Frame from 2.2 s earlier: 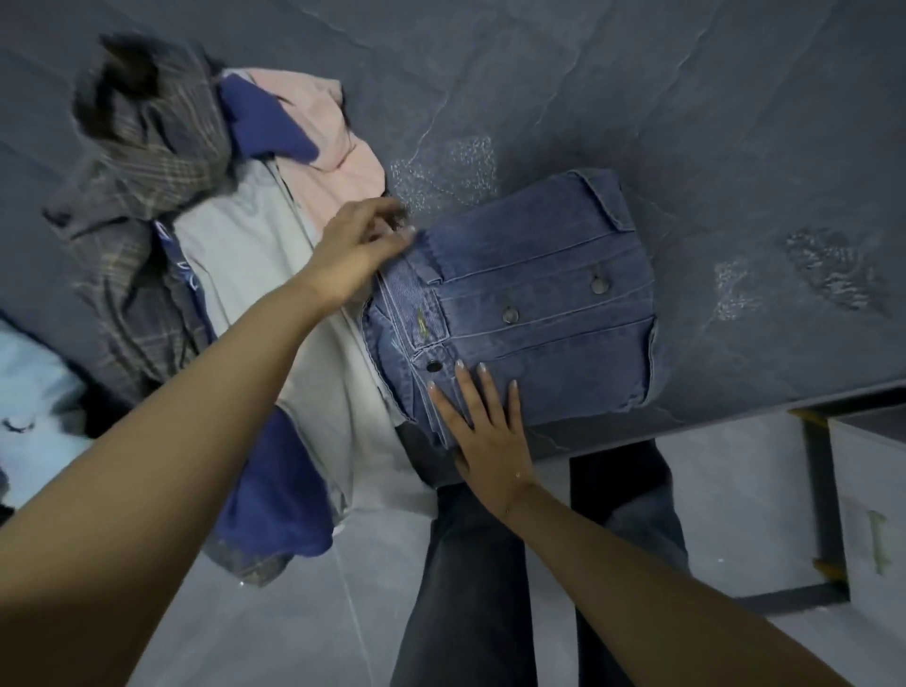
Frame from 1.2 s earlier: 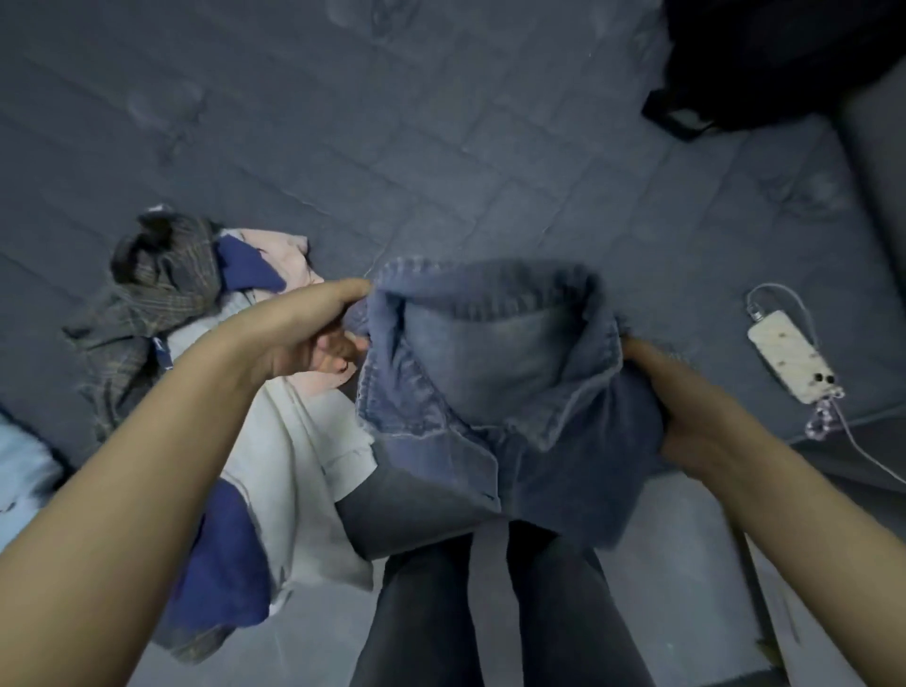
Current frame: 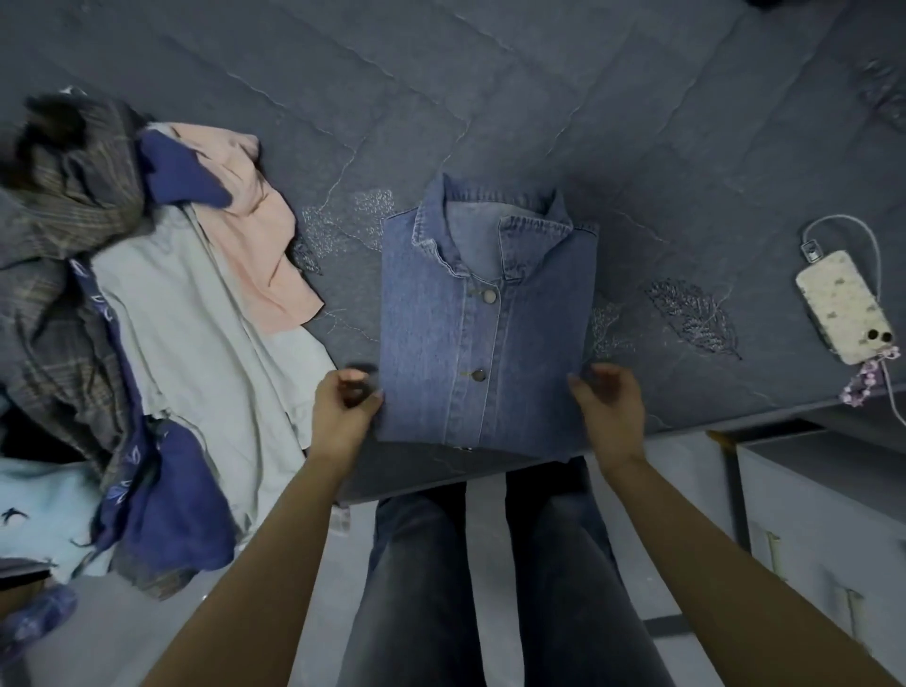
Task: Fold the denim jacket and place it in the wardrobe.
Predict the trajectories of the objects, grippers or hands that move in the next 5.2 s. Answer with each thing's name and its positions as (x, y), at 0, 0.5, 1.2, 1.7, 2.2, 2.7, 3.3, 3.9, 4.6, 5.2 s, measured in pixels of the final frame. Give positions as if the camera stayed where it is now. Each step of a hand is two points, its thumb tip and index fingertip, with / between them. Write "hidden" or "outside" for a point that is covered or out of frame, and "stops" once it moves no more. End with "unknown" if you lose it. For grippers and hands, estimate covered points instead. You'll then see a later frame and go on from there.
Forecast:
blue denim jacket: (484, 326) (487, 325) (490, 319) (489, 314) (486, 320) (482, 322) (524, 451) hidden hidden hidden
left hand: (380, 391)/(366, 384) (457, 250)/(454, 256) (453, 253)/(451, 251) (466, 229)/(439, 187) (463, 240)/(437, 196) (440, 326)/(436, 317) (471, 411)/(462, 351) unknown
right hand: (569, 376)/(581, 374) (514, 215)/(529, 258) (555, 222)/(547, 239) (545, 228)/(581, 182) (547, 253)/(573, 215) (523, 321)/(534, 315) (601, 461)/(627, 422) unknown

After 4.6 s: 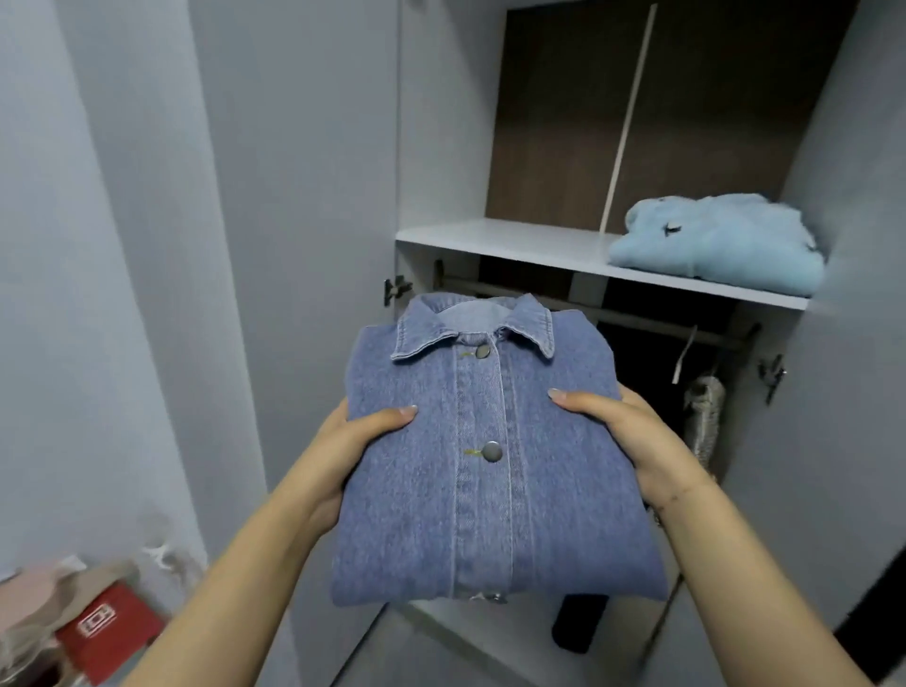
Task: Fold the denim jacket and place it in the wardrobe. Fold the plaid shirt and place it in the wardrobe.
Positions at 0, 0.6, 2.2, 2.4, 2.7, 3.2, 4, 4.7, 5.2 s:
blue denim jacket: (491, 446) (632, 171) (694, 195) (693, 199) (689, 194) (648, 183) hidden hidden hidden
left hand: (417, 413)/(409, 395) (581, 131)/(582, 127) (664, 181)/(650, 194) (661, 188)/(662, 194) (650, 189)/(653, 201) (616, 226)/(624, 197) outside unknown
right hand: (550, 399)/(549, 382) (689, 123)/(687, 133) (709, 173)/(717, 170) (705, 185)/(715, 179) (701, 186)/(710, 184) (714, 227)/(730, 203) outside unknown

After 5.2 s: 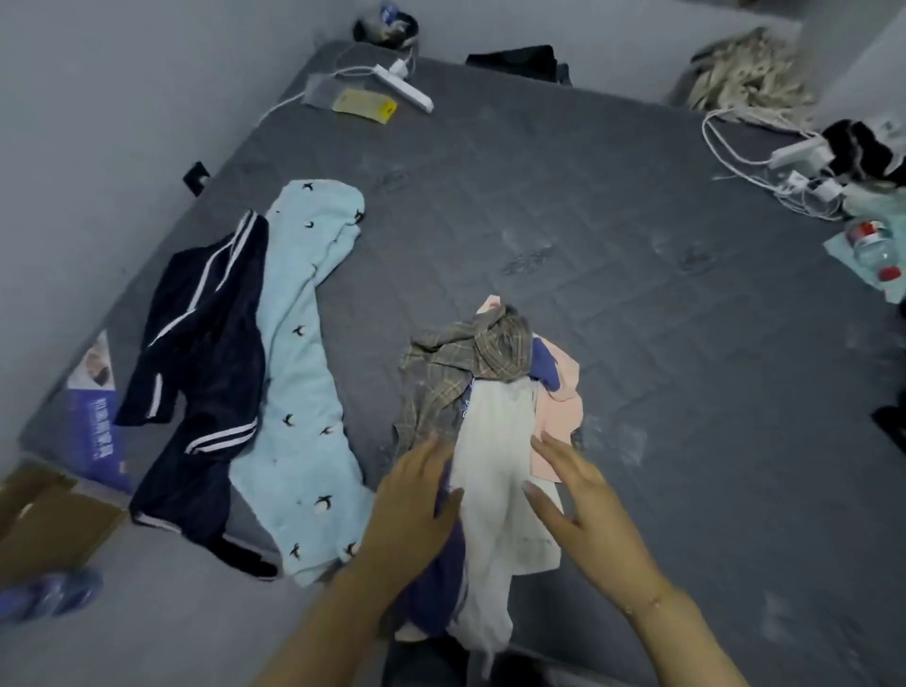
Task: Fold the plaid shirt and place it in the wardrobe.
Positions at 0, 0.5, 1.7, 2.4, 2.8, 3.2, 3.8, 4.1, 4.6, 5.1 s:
gray plaid shirt: (456, 361) (462, 370) (549, 453) (569, 531) (549, 514) (576, 559) (604, 574) (666, 568) (886, 615) outside
left hand: (459, 484)/(448, 437) (447, 394)/(444, 380) (712, 502)/(711, 487) (672, 463)/(658, 470) (637, 404)/(625, 414) (651, 439)/(630, 430) (691, 474)/(688, 488) (770, 426)/(782, 450) outside unknown
right hand: (525, 486)/(526, 434) (493, 409)/(498, 395) (760, 432)/(728, 420) (689, 550)/(684, 546) (729, 558)/(711, 542) (811, 597)/(797, 606) (780, 563)/(758, 569) outside/(896, 650) outside unknown

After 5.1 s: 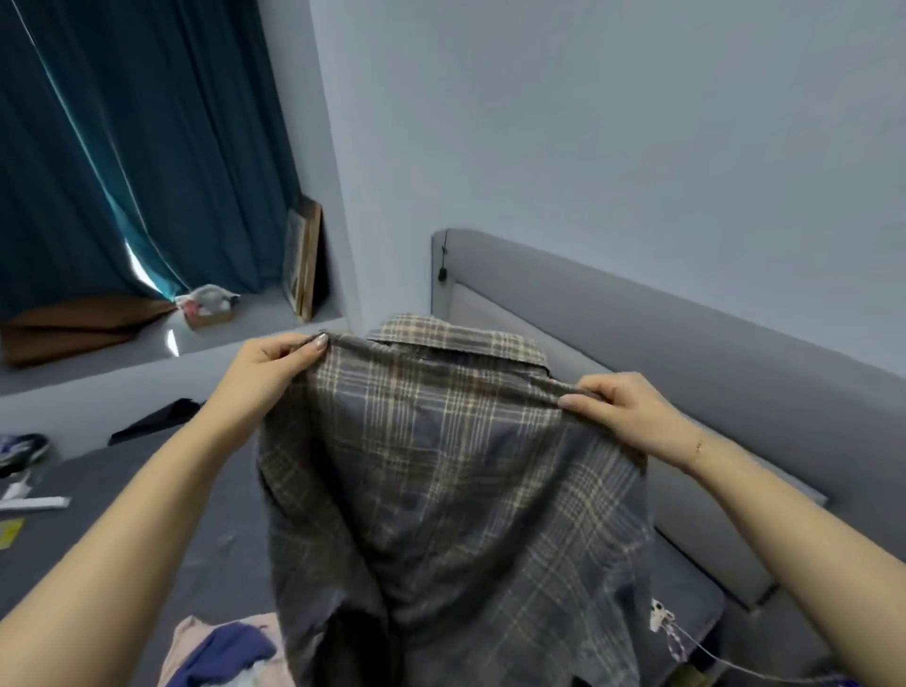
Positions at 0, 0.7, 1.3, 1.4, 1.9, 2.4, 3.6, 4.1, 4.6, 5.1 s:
gray plaid shirt: (453, 503) (624, 419) (597, 405) (561, 409) (414, 565) (397, 633) (344, 629) (430, 595) (462, 586) (472, 571)
indigo embroidered garment: (224, 654) (224, 654) (224, 654) (224, 654) (224, 654) (224, 654) outside outside stops
pink garment: (269, 644) (269, 644) (269, 644) (269, 644) (269, 644) (269, 644) (181, 677) (193, 671) stops
left hand: (327, 339)/(342, 346) (540, 290)/(520, 311) (526, 333)/(516, 367) (470, 364)/(468, 397) (354, 627)/(367, 638) outside outside outside outside (389, 671)/(393, 664)
right hand: (562, 395)/(573, 415) (709, 306)/(703, 320) (602, 240)/(608, 252) (534, 251)/(541, 263) (341, 494)/(355, 499) (331, 588)/(325, 586) outside (423, 666)/(414, 670) (554, 627)/(552, 643) (589, 541)/(581, 543)

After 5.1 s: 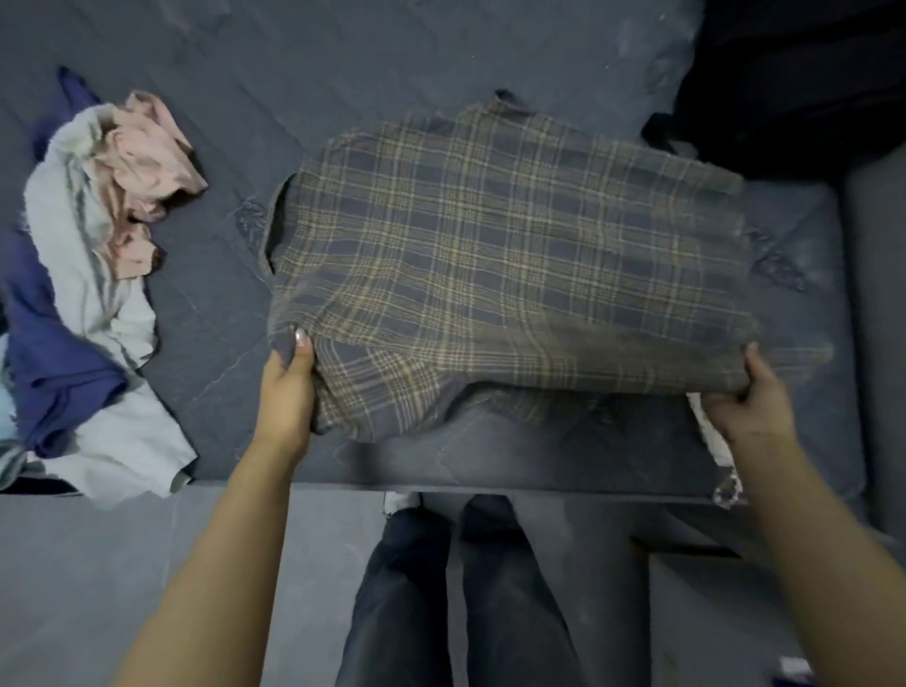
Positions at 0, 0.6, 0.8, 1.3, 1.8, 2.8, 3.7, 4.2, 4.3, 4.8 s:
gray plaid shirt: (510, 269) (529, 309) (530, 311) (509, 316) (497, 345) (497, 346) (487, 313) (492, 319) (493, 319) (504, 336)
left hand: (304, 327)/(315, 320) (359, 474)/(350, 479) (358, 451)/(350, 451) (387, 485)/(394, 472) (348, 527)/(365, 497) (335, 492)/(338, 482) (281, 323)/(275, 333) (349, 442)/(348, 444) (339, 444)/(346, 447) (298, 458)/(308, 459)
right hand: (747, 345)/(726, 335) (643, 472)/(637, 472) (542, 485)/(545, 463) (488, 436)/(473, 436) (490, 468)/(480, 458) (447, 550)/(454, 531) (404, 425)/(408, 400) (579, 471)/(576, 470) (605, 451)/(599, 452) (690, 479)/(673, 475)

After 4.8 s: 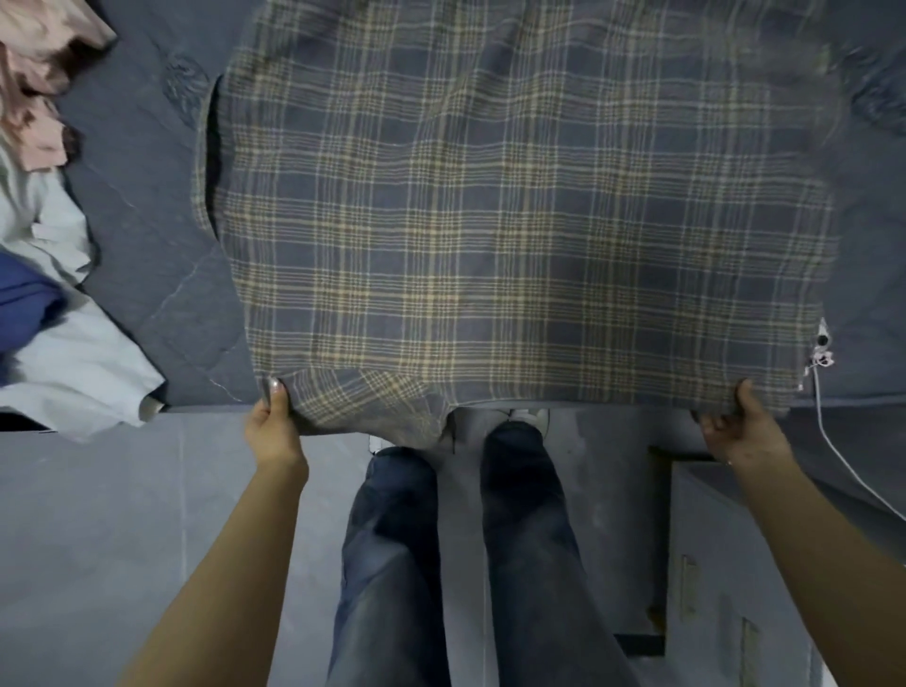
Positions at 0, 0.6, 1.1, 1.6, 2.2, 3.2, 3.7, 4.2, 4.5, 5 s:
gray plaid shirt: (517, 212) (545, 139) (526, 132) (520, 149) (498, 109) (456, 93) (480, 93) (503, 92) (503, 60) (530, 91)
left hand: (278, 378)/(292, 379) (245, 267)/(257, 290) (318, 191)/(340, 188) (329, 335)/(324, 356) (322, 145)/(344, 169) (303, 236)/(301, 205) (329, 191)/(332, 184) (356, 100)/(394, 125) (346, 63)/(399, 93) (351, 154)/(392, 146)
right hand: (740, 379)/(719, 376) (855, 265)/(854, 259) (785, 197)/(760, 195) (542, 280)/(533, 264) (455, 217)/(450, 237) (466, 146)/(473, 173) (488, 97)/(485, 106) (589, 36)/(585, 71) (695, 70)/(718, 67) (755, 164)/(693, 184)

